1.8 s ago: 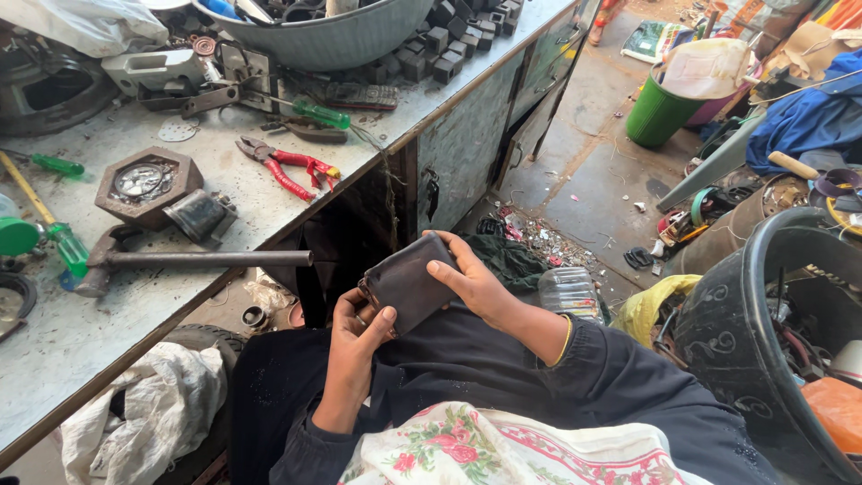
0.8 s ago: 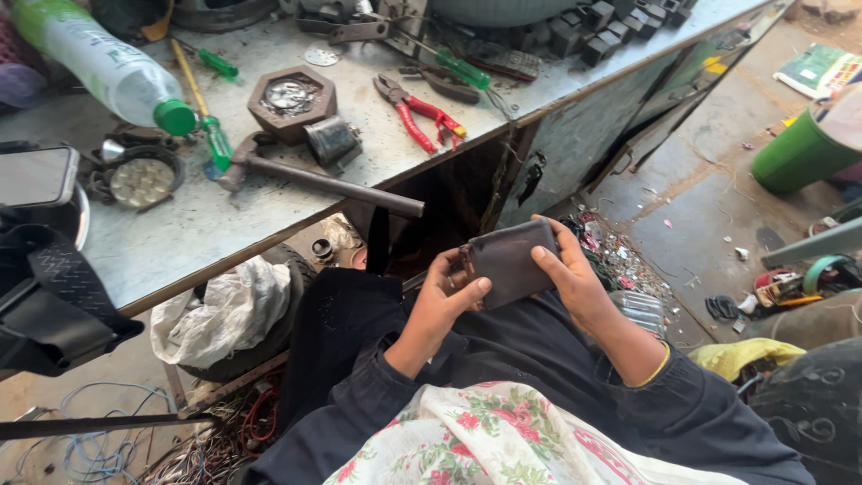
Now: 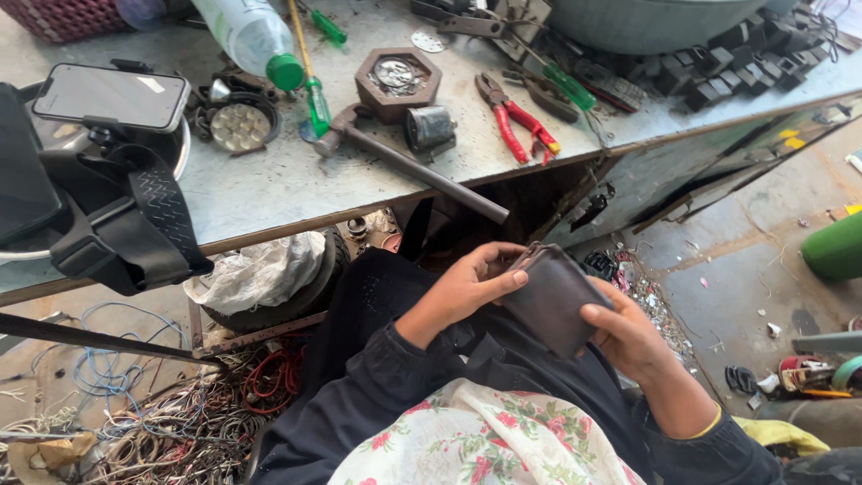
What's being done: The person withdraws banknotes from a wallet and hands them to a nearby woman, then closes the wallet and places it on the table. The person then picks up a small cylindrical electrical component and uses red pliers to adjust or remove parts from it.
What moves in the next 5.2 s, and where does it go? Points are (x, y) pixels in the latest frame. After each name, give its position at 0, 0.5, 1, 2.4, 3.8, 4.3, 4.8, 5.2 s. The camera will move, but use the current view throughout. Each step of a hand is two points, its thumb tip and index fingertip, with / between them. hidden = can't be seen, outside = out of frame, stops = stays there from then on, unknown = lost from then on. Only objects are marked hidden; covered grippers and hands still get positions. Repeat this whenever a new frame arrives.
dark brown leather wallet: (554, 299) (519, 61) (428, 22) stops
cylindrical metal electrical component: (430, 131) (430, 131) (430, 131) (434, 190) (347, 209) (339, 196) (344, 199) (313, 200)
claw hammer: (404, 164) (404, 164) (404, 164) (404, 164) (404, 166) (410, 176) (406, 186) (416, 202)
left hand: (520, 275)/(526, 249) (314, 167)/(303, 158) (325, 168)/(319, 165) (380, 201)/(434, 182) (309, 193)/(328, 169) (291, 186)/(320, 164) (307, 182)/(347, 162) (272, 189)/(303, 162)
right hand: (588, 309)/(565, 279) (554, 55)/(534, 53) (446, 0)/outside (443, 243)/(451, 159) (446, 225)/(450, 186) (440, 218)/(442, 177) (441, 226)/(438, 192) (440, 252)/(437, 217)

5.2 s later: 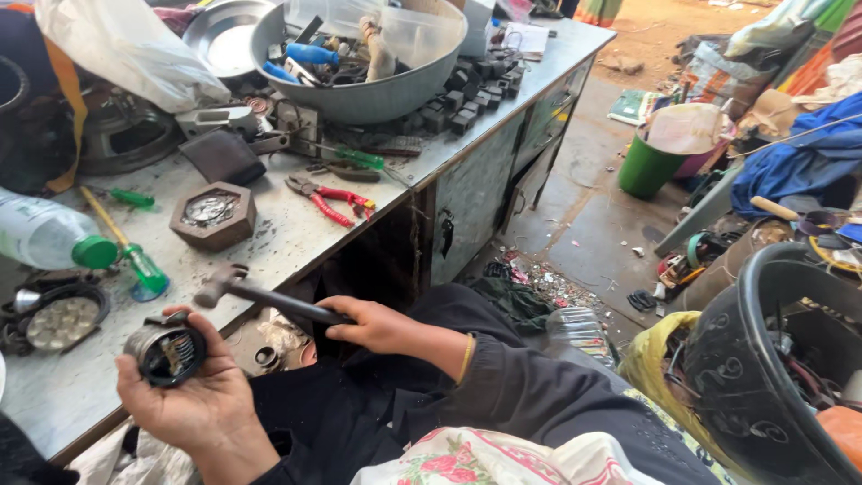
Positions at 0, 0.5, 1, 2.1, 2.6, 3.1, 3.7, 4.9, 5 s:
cylindrical metal electrical component: (167, 350) (213, 330) (289, 308) (323, 316) (341, 320) (348, 314) (328, 336) (362, 340) (363, 341)
claw hammer: (280, 302) (355, 287) (416, 292) (392, 340) (402, 348) (415, 322) (414, 348) (413, 380) (413, 381)
red-handled pliers: (327, 198) (327, 198) (327, 198) (327, 198) (327, 198) (327, 198) (327, 198) (447, 361) (442, 362)
left hand: (115, 361)/(145, 322) (168, 336)/(188, 308) (247, 311)/(286, 291) (303, 308)/(321, 286) (334, 328)/(345, 278) (383, 311)/(335, 295) (364, 330)/(317, 313) (395, 350)/(357, 313) (394, 350)/(355, 314)
right hand: (323, 333)/(308, 305) (394, 339)/(380, 333) (429, 343)/(413, 318) (404, 358)/(384, 326) (433, 348)/(409, 311) (430, 326)/(417, 290) (410, 278)/(400, 263) (456, 386)/(442, 342) (454, 388)/(441, 345)

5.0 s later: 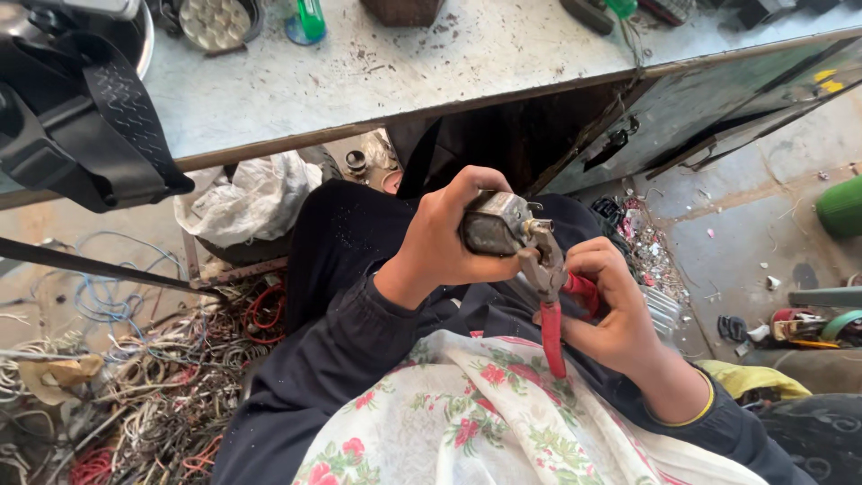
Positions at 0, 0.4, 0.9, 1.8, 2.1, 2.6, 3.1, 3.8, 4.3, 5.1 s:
cylindrical metal electrical component: (496, 224) (505, 232) (522, 248) (552, 281) (559, 281) (520, 271) (491, 219) (438, 7) (438, 31) (456, 63)
claw hammer: (516, 291) (534, 289) (542, 305) hidden hidden (521, 337) (505, 289) (460, 122) (434, 137) (435, 169)
red-handled pliers: (552, 290) (560, 296) (567, 311) (596, 341) (622, 331) (608, 344) (559, 316) (493, 137) (457, 170) (471, 191)
left hand: (522, 253)/(504, 190) (528, 257)/(511, 196) (545, 277)/(528, 213) (572, 318)/(571, 261) (582, 327)/(579, 269) (543, 303)/(531, 255) (519, 249)/(495, 194) (481, 50)/outside (469, 44)/outside (477, 79)/(446, 18)
right hand: (545, 319)/(564, 274) (569, 322)/(566, 279) (547, 363)/(556, 299) (588, 384)/(608, 348) (616, 364)/(651, 346) (617, 390)/(588, 350) (543, 351)/(537, 301) (472, 168)/(483, 137) (431, 190)/(465, 177) (448, 199)/(452, 184)

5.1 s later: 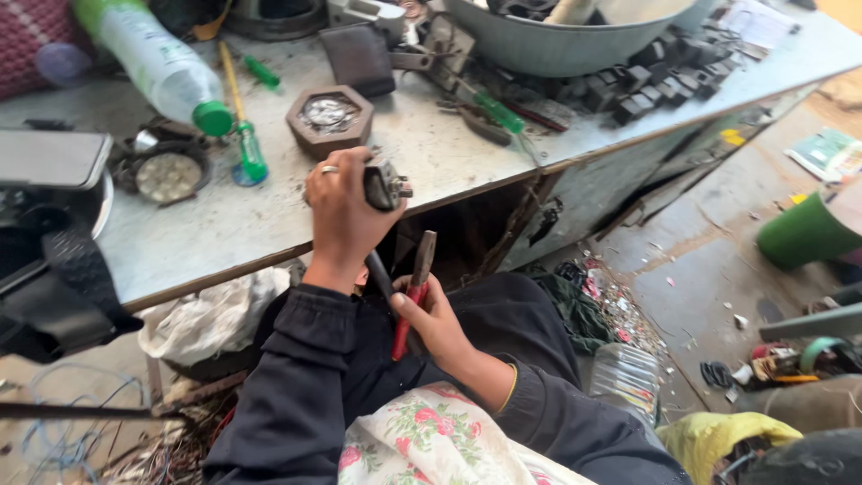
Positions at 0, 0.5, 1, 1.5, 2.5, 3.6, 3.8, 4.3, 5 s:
cylindrical metal electrical component: (384, 183) (386, 184) (389, 183) (387, 184) (391, 187) (401, 199) (401, 200) (406, 201) (414, 202)
claw hammer: (379, 272) (380, 273) (385, 276) (386, 276) (388, 276) (383, 284) (380, 286) (384, 287) (377, 293)
red-handled pliers: (418, 286) (450, 278) (458, 272) (464, 261) (441, 205) (467, 228) (458, 234) (467, 232) (477, 245)
left hand: (405, 193)/(368, 152) (404, 198)/(370, 153) (406, 196)/(374, 146) (408, 194)/(371, 151) (409, 198)/(377, 153) (415, 201)/(389, 165) (414, 201)/(390, 167) (416, 205)/(399, 168) (419, 208)/(410, 168)
right hand: (395, 297)/(399, 282) (448, 298)/(443, 279) (456, 289)/(447, 259) (454, 285)/(449, 256) (437, 223)/(448, 178) (496, 212)/(439, 240) (536, 181)/(432, 246) (515, 220)/(456, 252) (481, 231)/(455, 263)

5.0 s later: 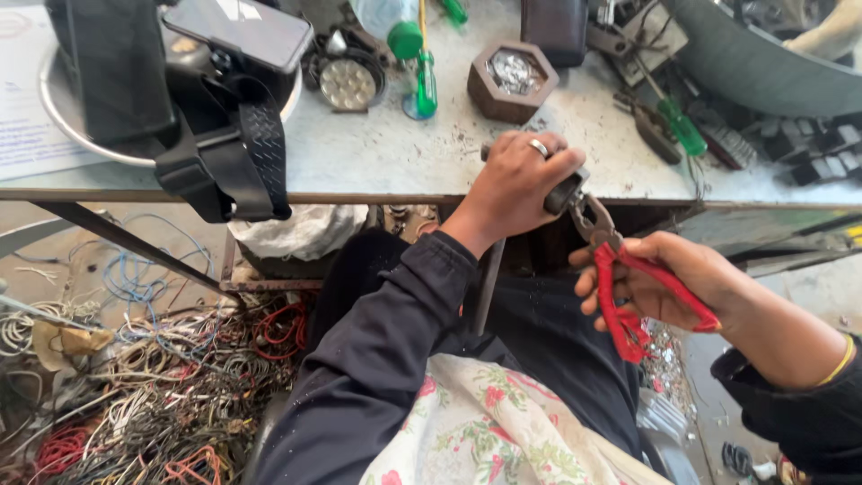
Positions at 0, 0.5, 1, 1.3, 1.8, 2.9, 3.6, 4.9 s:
red-handled pliers: (614, 256) (612, 261) (607, 332) (601, 341) (592, 344) (604, 261) (606, 259) (613, 258)
right hand: (628, 244)/(578, 264) (641, 306)/(590, 264) (601, 360)/(581, 316) (604, 372)/(582, 329) (605, 383)/(568, 333) (627, 279)/(580, 264) (668, 283)/(594, 261) (656, 304)/(586, 247)

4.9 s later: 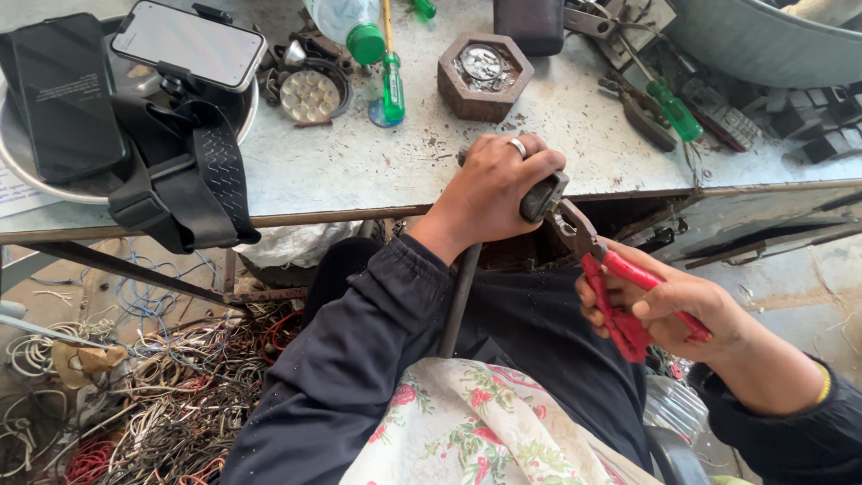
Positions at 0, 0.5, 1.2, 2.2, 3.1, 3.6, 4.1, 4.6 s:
cylindrical metal electrical component: (543, 197) (536, 192) (531, 184) (525, 180) stops
red-handled pliers: (601, 261) (580, 265) (557, 266) (546, 324) (538, 303) (555, 319) (584, 326) (563, 305)
left hand: (542, 208)/(561, 163) (544, 209)/(551, 158) (539, 204)/(547, 149) (531, 203)/(536, 147) stops
right hand: (646, 311)/(574, 249) (630, 299)/(553, 263) (595, 311)/(529, 256) (562, 355)/(518, 299) (545, 362)/(531, 277) (538, 349)/(554, 277) (565, 346)/(581, 324) (557, 344)/(564, 307)

